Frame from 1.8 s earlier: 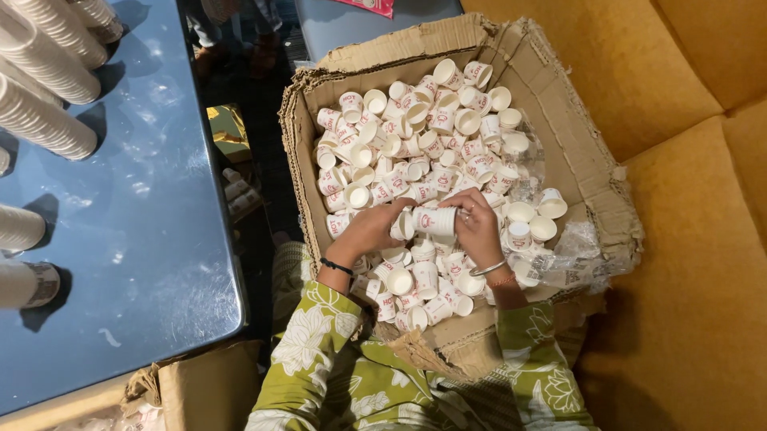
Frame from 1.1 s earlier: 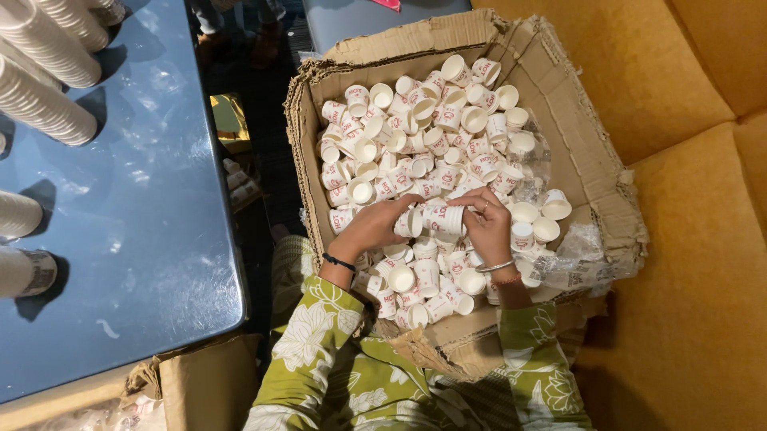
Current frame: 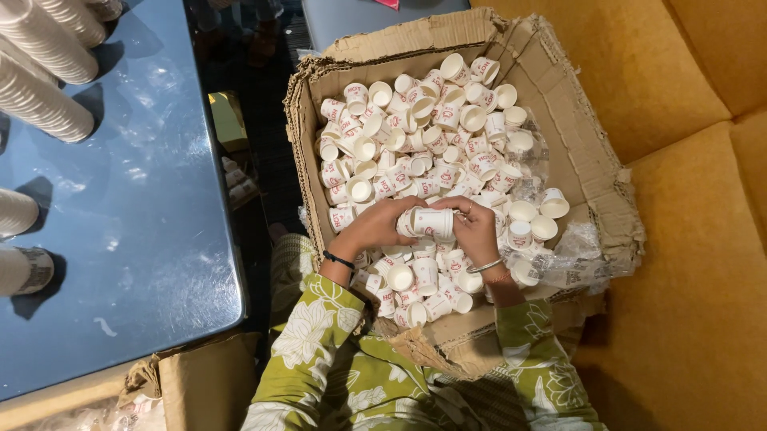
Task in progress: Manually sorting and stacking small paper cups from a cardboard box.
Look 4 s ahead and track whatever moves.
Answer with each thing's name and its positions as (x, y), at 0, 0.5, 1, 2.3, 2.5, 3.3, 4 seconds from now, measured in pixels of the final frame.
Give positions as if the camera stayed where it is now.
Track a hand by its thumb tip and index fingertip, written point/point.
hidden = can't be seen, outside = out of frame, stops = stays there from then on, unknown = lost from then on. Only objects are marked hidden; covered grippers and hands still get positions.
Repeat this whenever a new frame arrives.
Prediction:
left hand: (415, 245)/(425, 207) (409, 242)/(420, 210) (406, 243)/(418, 210) (405, 233)/(413, 203) (400, 229)/(406, 201) (396, 230)/(403, 210) (399, 233)/(405, 208)
right hand: (447, 215)/(440, 206) (455, 212)/(448, 207) (460, 207)/(458, 200) (436, 225)/(434, 230) (423, 243)/(443, 252) (447, 216)/(440, 210) (454, 212)/(450, 202)

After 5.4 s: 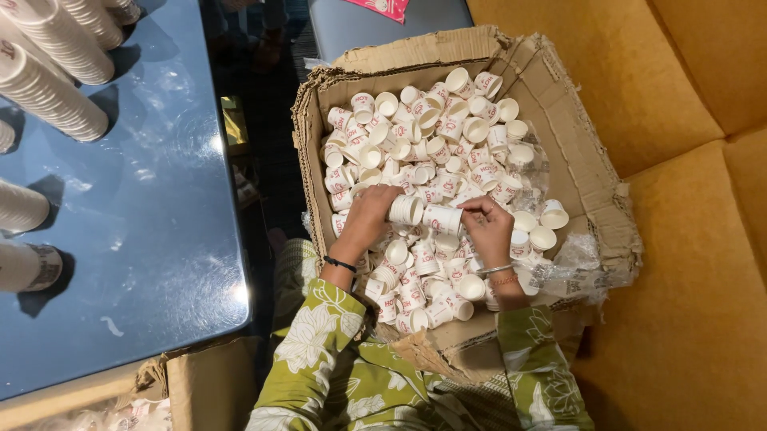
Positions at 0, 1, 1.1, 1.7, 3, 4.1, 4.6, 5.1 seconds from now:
long stack of white paper cups: (404, 210) (412, 214) (412, 213) (400, 205) (408, 207) (413, 205) (404, 171) (413, 201)
short stack of red-printed paper cups: (443, 219) hidden hidden (454, 210) (451, 215) (429, 205) hidden hidden
left hand: (394, 218)/(401, 194) (397, 223)/(409, 195) (396, 220)/(409, 194) (381, 213)/(394, 187) (386, 211)/(401, 188) (395, 216)/(401, 186) (409, 205)/(390, 157) (412, 221)/(409, 185)
right hand: (461, 214)/(460, 208) (437, 229)/(433, 210) (431, 259)/(424, 223) (471, 207)/(464, 197) (470, 206)/(464, 195) (441, 207)/(439, 189) (410, 240)/(403, 229) (468, 196)/(469, 190)

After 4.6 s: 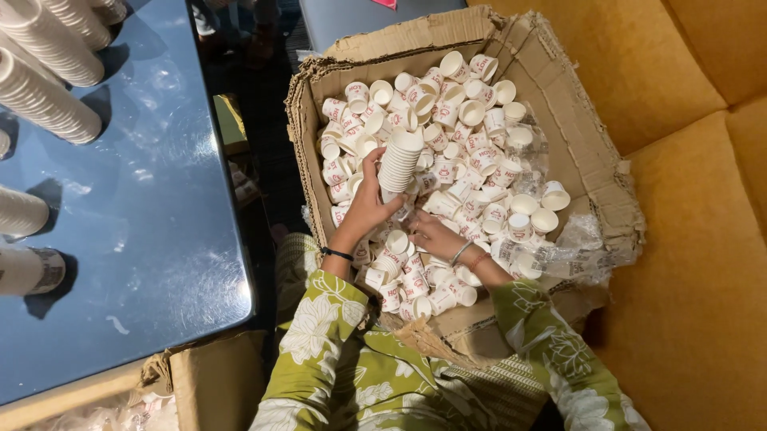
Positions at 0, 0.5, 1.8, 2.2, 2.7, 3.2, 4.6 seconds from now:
long stack of white paper cups: (399, 164) (410, 194) (394, 188) (399, 192) (397, 196) (411, 221) (403, 214)
white paper cup with red print: hidden hidden hidden (424, 180) (425, 191) (426, 215) hidden
left hand: (406, 198)/(385, 150) (410, 214)/(405, 178) (403, 209)/(397, 159) (409, 208)/(399, 167) (410, 213)/(401, 177) (410, 242)/(416, 207) (401, 239)/(410, 185)
right hand: (410, 233)/(403, 222) (467, 187)/(467, 181) (390, 225)/(394, 217) (422, 194)/(433, 160) (439, 175)/(428, 175) (434, 173)/(419, 192) (409, 209)/(411, 187)

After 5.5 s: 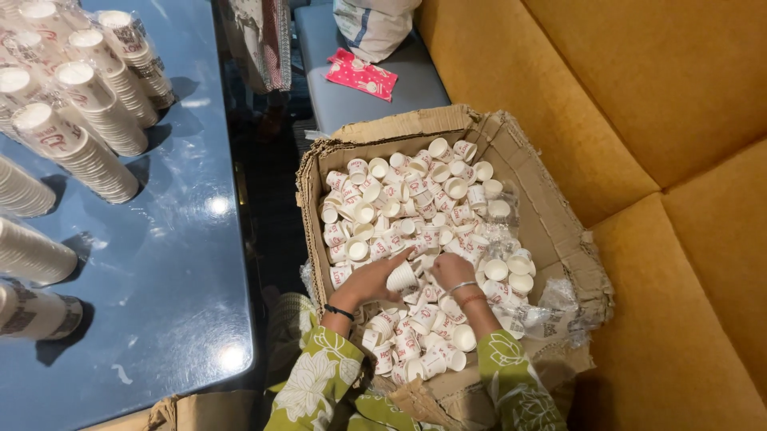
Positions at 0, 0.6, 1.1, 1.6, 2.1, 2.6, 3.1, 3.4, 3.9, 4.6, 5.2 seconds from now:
long stack of white paper cups: (401, 278) (399, 271) (401, 258) (399, 259) (408, 261) (407, 264) (404, 262) (408, 258) (407, 256) (414, 257) (407, 249)
white paper cup with red print: hidden hidden hidden hidden hidden hidden (430, 248) (439, 241) (440, 235) hidden hidden
left hand: (398, 302)/(412, 247) (404, 290)/(407, 247) (413, 281)/(406, 242) (413, 280)/(405, 242) (413, 284)/(416, 240) (418, 288)/(419, 244) (411, 283)/(408, 244) (418, 282)/(414, 236) (414, 278)/(415, 234) (417, 282)/(421, 230) (414, 270)/(411, 223)
right hand: (428, 275)/(436, 272) (411, 265)/(402, 274) (403, 277)/(402, 278) (426, 252)/(426, 232) (435, 242)/(421, 229) (435, 244)/(417, 231) (436, 257)/(434, 255) (441, 254)/(443, 246) (455, 242)/(448, 240) (445, 249)/(432, 250) (502, 218)/(507, 193)

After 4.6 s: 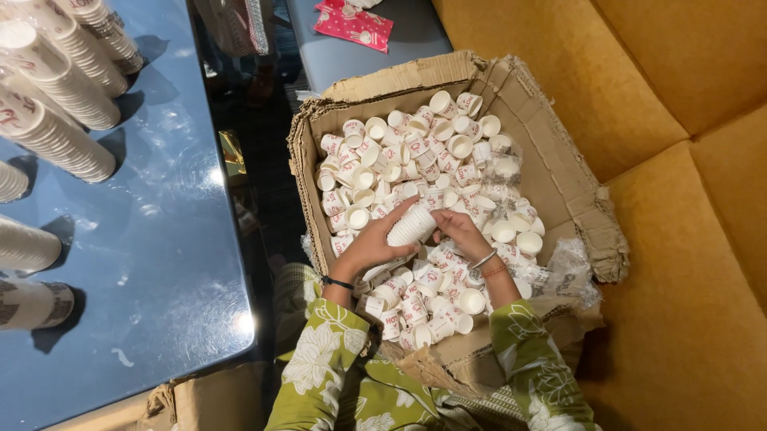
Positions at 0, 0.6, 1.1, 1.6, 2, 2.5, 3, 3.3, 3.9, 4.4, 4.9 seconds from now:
long stack of white paper cups: (410, 226) (401, 220) (388, 204) (346, 198) (363, 208) (366, 202) (374, 207) (387, 221) (353, 208) (432, 237) (476, 277)
clear printed plastic sleeve: (506, 180) (506, 180) (458, 181) (400, 239) (408, 257) (419, 255) (430, 263) (435, 262) (414, 205) (409, 195) (409, 195)
left hand: (414, 253)/(416, 198) (409, 242)/(404, 191) (404, 219)/(383, 171) (368, 191)/(316, 163) (369, 193)/(317, 186) (378, 189)/(326, 183) (375, 192)/(338, 194) (379, 195)/(361, 193) (357, 195)/(308, 188) (436, 253)/(443, 212) (489, 292)/(467, 255)
right hand: (443, 215)/(430, 217) (504, 179)/(509, 151) (461, 188)/(459, 183) (413, 243)/(409, 239) (422, 238)/(418, 236) (423, 228)/(416, 222) (417, 221)/(415, 211) (430, 213)/(430, 203) (448, 218)/(440, 215) (457, 206)/(423, 207) (462, 293)/(466, 270)

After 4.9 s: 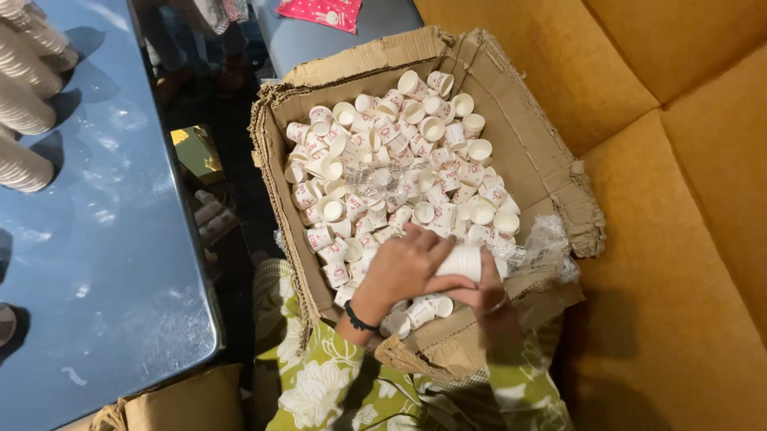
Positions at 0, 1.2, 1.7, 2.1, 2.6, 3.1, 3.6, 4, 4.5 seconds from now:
long stack of white paper cups: (455, 262) (467, 252) (466, 251) (466, 258) (465, 264) (460, 258) (454, 262) (447, 259) (429, 264)
clear printed plastic sleeve: (380, 186) (387, 195) (402, 193) (409, 194) (422, 195) (438, 205) (437, 209) (435, 237) (423, 254)
left hand: (466, 278)/(443, 241) (397, 214)/(397, 212) (409, 216)/(408, 212) (416, 219)/(416, 217) (417, 224)/(418, 220) (428, 227)/(427, 225) (443, 243)/(439, 236) (452, 263)/(449, 258) (419, 222)/(400, 208)
right hand: (444, 279)/(448, 255) (494, 256)/(473, 236) (488, 259)/(475, 234) (489, 262)/(469, 241) (486, 266)/(465, 242) (471, 269)/(472, 249) (470, 276)/(473, 262) (458, 274)/(481, 231) (447, 281)/(450, 266)

